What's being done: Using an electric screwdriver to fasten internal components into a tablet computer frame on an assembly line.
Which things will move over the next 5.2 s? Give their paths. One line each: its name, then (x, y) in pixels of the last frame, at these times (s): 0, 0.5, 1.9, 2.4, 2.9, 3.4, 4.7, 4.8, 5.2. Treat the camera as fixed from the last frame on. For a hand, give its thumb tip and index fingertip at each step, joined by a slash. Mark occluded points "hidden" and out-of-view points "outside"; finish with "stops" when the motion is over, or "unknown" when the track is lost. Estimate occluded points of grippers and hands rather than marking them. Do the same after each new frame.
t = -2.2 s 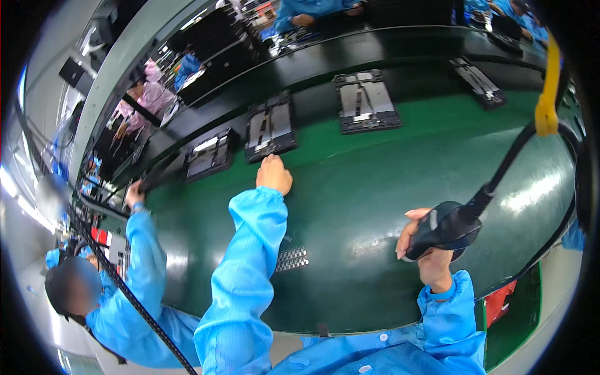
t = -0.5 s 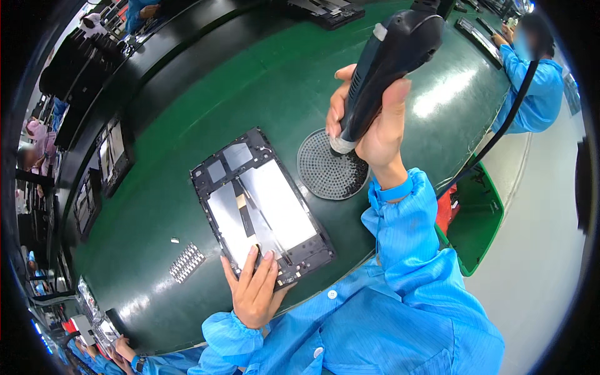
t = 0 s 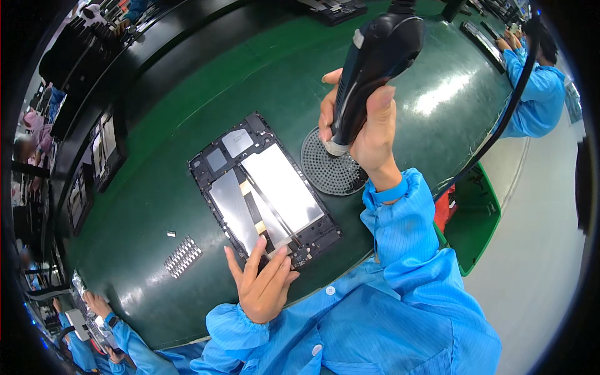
black electric screwdriver: (370, 77) (364, 82) (166, 137) (171, 138) (187, 126) (386, 88) (356, 92) (372, 97) (260, 128)
black tablet frame with silver panels: (263, 193) (259, 203) (262, 212) (260, 209) stops
small silver metal bracket: (171, 233) (171, 233) (171, 233) (171, 233) (171, 233) hidden hidden hidden (204, 226)
left hand: (293, 273)/(287, 260) (224, 256)/(221, 251) (215, 202)/(215, 205) (216, 202)/(216, 206) (207, 202)/(207, 202) (180, 234)/(169, 230) (196, 234)/(194, 228) (200, 231)/(197, 224) (204, 228)/(203, 220)
right hand: (391, 88)/(327, 79) (394, 102)/(325, 81) (155, 201)/(148, 175) (161, 203)/(154, 180) (162, 187)/(164, 161) (311, 125)/(328, 95) (288, 139)/(302, 112) (296, 137)/(311, 106) (205, 184)/(206, 136)

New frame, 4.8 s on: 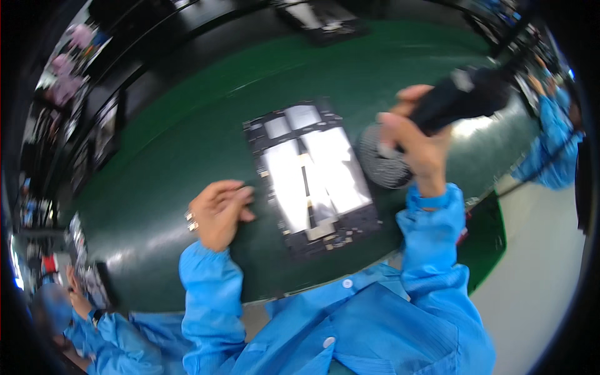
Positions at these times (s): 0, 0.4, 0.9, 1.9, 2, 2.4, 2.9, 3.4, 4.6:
black electric screwdriver: (450, 103) (405, 90) (259, 70) (266, 68) (266, 67) (255, 74) (275, 65) (398, 114) (379, 156)
black tablet frame with silver panels: (310, 178) (310, 178) (310, 178) (310, 178) (310, 178) (310, 178) (302, 181) (242, 131) (154, 88)
small silver metal bracket: hidden (250, 187) (234, 190) (215, 174) (213, 172) hidden hidden hidden hidden
left hand: (244, 191)/(241, 184) (250, 188)/(250, 181) (245, 191)/(241, 184) (228, 179)/(231, 171) (224, 177)/(228, 169) (220, 182)/(226, 169) (311, 247)/(303, 223) (260, 190)/(251, 171) (307, 186)/(304, 161)
right hand: (383, 117)/(399, 97) (313, 128)/(330, 85) (212, 139)/(213, 106) (218, 128)/(223, 102) (217, 128)/(222, 102) (211, 139)/(217, 116) (219, 127)/(227, 104) (320, 149)/(335, 118) (340, 146)/(349, 115)

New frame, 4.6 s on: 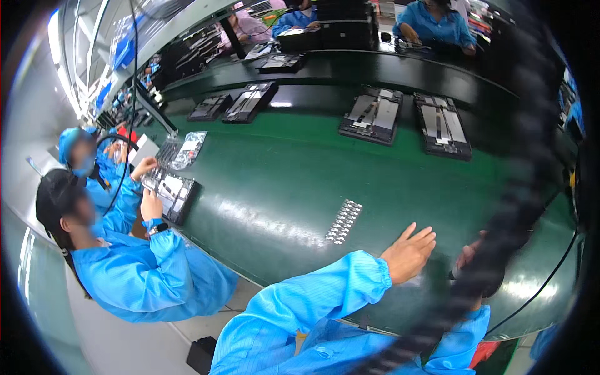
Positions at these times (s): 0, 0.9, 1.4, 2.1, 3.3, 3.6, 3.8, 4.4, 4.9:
black electric screwdriver: (480, 267) (494, 249) (478, 228) (451, 220) (518, 242) (545, 243) (540, 239) (533, 235) (540, 250)
black tablet frame with silver panels: (442, 125) (442, 125) (442, 125) (423, 114) (462, 260) (466, 259) (468, 258) (471, 258) (442, 256)
left hand: (418, 260)/(428, 242) (426, 261)/(434, 246) (424, 262)/(436, 248) (396, 138)/(403, 120) (400, 317)/(415, 291) (405, 306)/(415, 300) (406, 303)/(417, 301) (406, 284)/(413, 278) (397, 238)/(397, 233)
right hand: (464, 247)/(479, 230) (466, 244)/(482, 234) (455, 230)/(480, 210) (441, 237)/(458, 215) (489, 243)/(502, 235) (515, 233)/(525, 229) (509, 230)/(519, 228) (503, 230)/(514, 227) (513, 237)/(524, 231)

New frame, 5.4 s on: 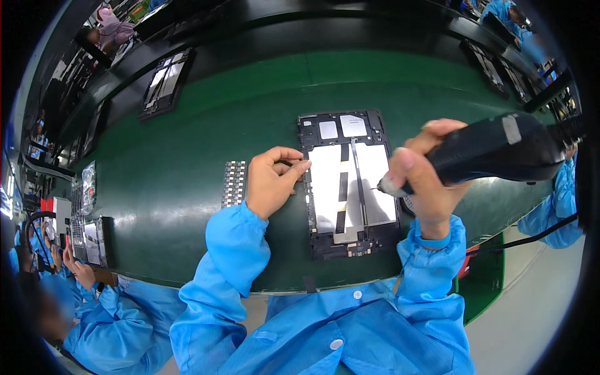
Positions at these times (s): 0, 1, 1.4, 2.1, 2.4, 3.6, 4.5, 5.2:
black electric screwdriver: (483, 152) (354, 81) (339, 98) (485, 130) (479, 126) (494, 135) (503, 149) (501, 150)
left hand: (307, 163)/(301, 159) (308, 163)/(304, 165) (304, 158)/(302, 156) (306, 170)/(294, 177) (302, 172)/(291, 177) (402, 184)/(399, 176) (407, 185)/(406, 177) (408, 188)/(406, 176)
right hand: (397, 151)/(425, 119) (286, 123)/(297, 97) (267, 142)/(276, 117) (442, 121)/(454, 118) (433, 121)/(446, 115) (444, 138)/(456, 128) (450, 140)/(467, 130) (447, 145)/(462, 136)

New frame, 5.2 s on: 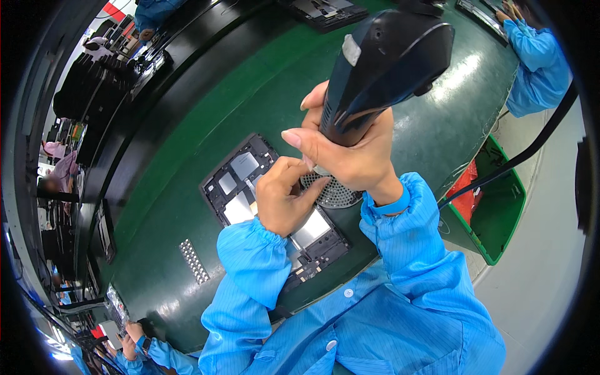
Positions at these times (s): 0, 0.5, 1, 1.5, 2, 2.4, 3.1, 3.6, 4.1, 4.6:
black electric screwdriver: (380, 80) (374, 79) (368, 87) (349, 91) (166, 154) (166, 155) (173, 169) (191, 187) (183, 173) (241, 161)
black tablet frame with silver panels: (275, 210) (275, 210) (275, 210) (271, 214) (268, 222) (262, 224) (254, 226) (263, 224) (254, 208) (150, 140)
left hand: (325, 181)/(315, 172) (318, 179)/(312, 172) (315, 185)/(310, 178) (269, 243)/(257, 239) (262, 257)/(244, 242) (264, 259)/(245, 240) (264, 257)/(246, 238) (268, 261)/(252, 244) (291, 269)/(287, 254) (240, 249)/(238, 239)
right hand: (291, 139)/(308, 110) (289, 139)/(304, 110) (287, 142)/(298, 111) (270, 153)/(280, 117) (165, 212)/(162, 189) (169, 207)/(165, 187) (175, 217)/(164, 197) (183, 224)/(175, 206) (167, 210)/(167, 185) (227, 198)/(225, 169)

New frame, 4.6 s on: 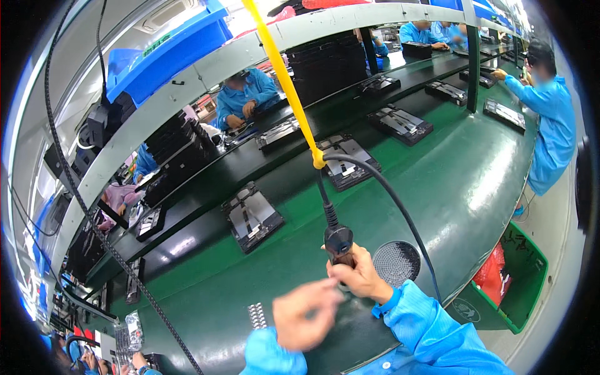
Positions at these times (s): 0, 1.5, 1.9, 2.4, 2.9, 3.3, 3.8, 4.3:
black electric screwdriver: (339, 247) (324, 273) (324, 279) (344, 260) (367, 232) (359, 228) (370, 226) (372, 227)
black tablet frame with silver panels: (345, 161) (345, 161) (336, 167) (317, 205) (324, 288) (323, 293) stops
strip of small metal brackets: (257, 317) (257, 317) (257, 317) (257, 317) (257, 317) (257, 317) (270, 323) (275, 327)
left hand: (328, 303)/(330, 295) (311, 288)/(308, 267) (316, 205)/(322, 179) (295, 248)/(293, 225) (322, 353)/(325, 327) (254, 319)/(247, 308) (259, 332)/(255, 320) (264, 338)/(257, 332)
right hand: (326, 269)/(325, 252) (333, 284)/(327, 260) (331, 291)/(323, 267) (342, 279)/(342, 244) (342, 263)/(353, 249) (337, 259)/(345, 247) (363, 250)/(353, 231) (362, 254)/(359, 232)

